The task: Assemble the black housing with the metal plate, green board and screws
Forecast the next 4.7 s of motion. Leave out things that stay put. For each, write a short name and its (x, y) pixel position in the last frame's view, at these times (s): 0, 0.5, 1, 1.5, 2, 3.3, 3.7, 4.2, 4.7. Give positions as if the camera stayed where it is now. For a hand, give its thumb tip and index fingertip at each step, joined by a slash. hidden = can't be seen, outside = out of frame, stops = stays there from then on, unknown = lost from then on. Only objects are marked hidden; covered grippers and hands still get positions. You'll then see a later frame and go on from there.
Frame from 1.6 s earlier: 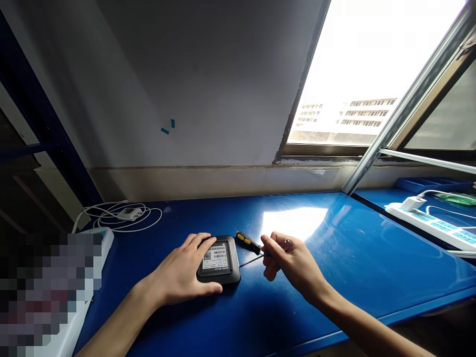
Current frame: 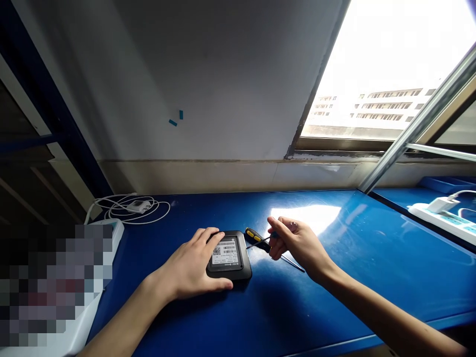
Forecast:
blue clear-handled screwdriver: (271, 236) (266, 237) (268, 235) (261, 237) (272, 239) (284, 230) stops
left hand: (232, 287)/(227, 236) (232, 287)/(227, 237) (233, 287)/(226, 236) (229, 286)/(224, 237) (230, 283)/(224, 235) (230, 285)/(226, 232) (233, 288)/(228, 234) (235, 297)/(229, 240) (236, 299)/(228, 233)
right hand: (265, 215)/(270, 236) (259, 216)/(268, 235) (264, 216)/(270, 233) (257, 219)/(267, 238) (271, 223)/(270, 235) (239, 232)/(241, 227) (235, 229)/(238, 235) stops

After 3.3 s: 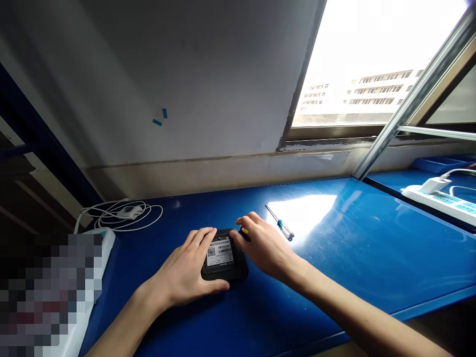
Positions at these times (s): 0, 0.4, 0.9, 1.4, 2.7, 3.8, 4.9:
black cover with label and metal plate: (222, 254) (222, 254) (225, 260) (228, 260) (224, 258) (240, 221) (216, 211)
black housing with green board: (224, 268) (224, 268) (226, 273) (228, 273) (223, 274) (193, 294) (191, 298)
left hand: (227, 285)/(220, 231) (229, 287)/(222, 232) (232, 297)/(224, 239) (233, 299)/(223, 232) (229, 297)/(219, 230) (189, 325)/(185, 246) (192, 325)/(178, 255)
right hand: (234, 230)/(236, 225) (230, 228)/(233, 233) (234, 225)/(234, 235) (233, 227)/(235, 234) (236, 291)/(229, 231) (248, 238)/(229, 184) (199, 224)/(198, 177)

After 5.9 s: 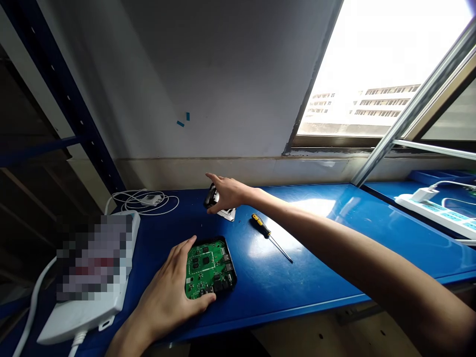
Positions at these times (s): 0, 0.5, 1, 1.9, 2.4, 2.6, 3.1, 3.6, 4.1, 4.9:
yellow and black screwdriver: (266, 232) (266, 232) (267, 229) (285, 205) (278, 205) (277, 206) (271, 204) (268, 205) (266, 209) (266, 210)
black cover with label and metal plate: (221, 202) (243, 248) (247, 253) (247, 253) (247, 253) (247, 253) (251, 253) stops
black housing with green board: (209, 269) (197, 260) (198, 261) (191, 248) stops
left hand: (207, 286)/(196, 237) (199, 274)/(187, 235) (204, 276)/(197, 237) (243, 274)/(240, 224) (244, 275)/(239, 223) (244, 276)/(241, 224) (246, 275)/(245, 230) (248, 280)/(242, 233) (250, 280)/(246, 233) (253, 283)/(246, 230)
right hand: (208, 213)/(206, 171) (237, 273)/(214, 216) (252, 216)/(252, 208) (273, 209)/(281, 190) (271, 209)/(278, 190) (271, 210)/(279, 191) (266, 206)/(269, 190) (262, 202)/(267, 194) stops

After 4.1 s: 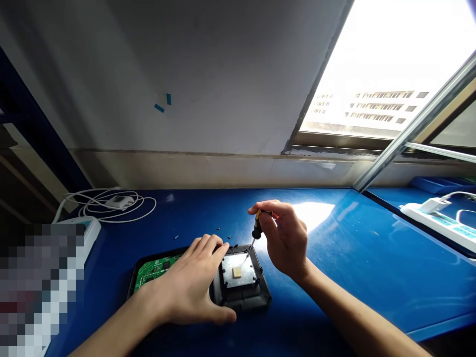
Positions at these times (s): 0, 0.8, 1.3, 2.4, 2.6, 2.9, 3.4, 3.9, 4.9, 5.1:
right hand: (261, 214)/(256, 208) (257, 215)/(255, 208) (255, 222)/(258, 210) (257, 219)/(263, 215) (260, 219)/(259, 210) (268, 218)/(260, 213) (258, 218)/(259, 213) (259, 225)/(262, 219) (254, 227)/(258, 219) (256, 221)/(257, 216)

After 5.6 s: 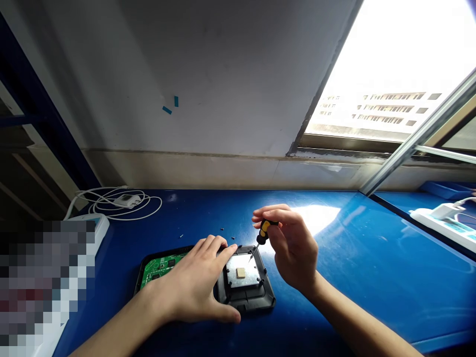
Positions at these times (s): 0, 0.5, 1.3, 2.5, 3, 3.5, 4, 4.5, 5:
right hand: (267, 225)/(263, 219) (266, 220)/(264, 211) (265, 221)/(267, 213) (278, 224)/(268, 215) (269, 221)/(264, 209) (266, 235)/(265, 216) (276, 222)/(267, 211) (264, 224)/(270, 214) (272, 221)/(269, 210)

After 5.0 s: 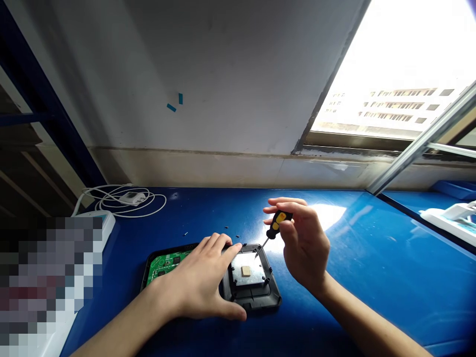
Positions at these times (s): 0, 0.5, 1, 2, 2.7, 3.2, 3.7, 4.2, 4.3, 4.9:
right hand: (279, 220)/(276, 208) (288, 215)/(279, 202) (275, 219)/(280, 212) (270, 222)/(278, 217) (281, 219)/(278, 211) (282, 219)/(276, 207) (276, 219)/(276, 212) (289, 219)/(276, 211) (287, 220)/(276, 210) (280, 220)/(272, 210)

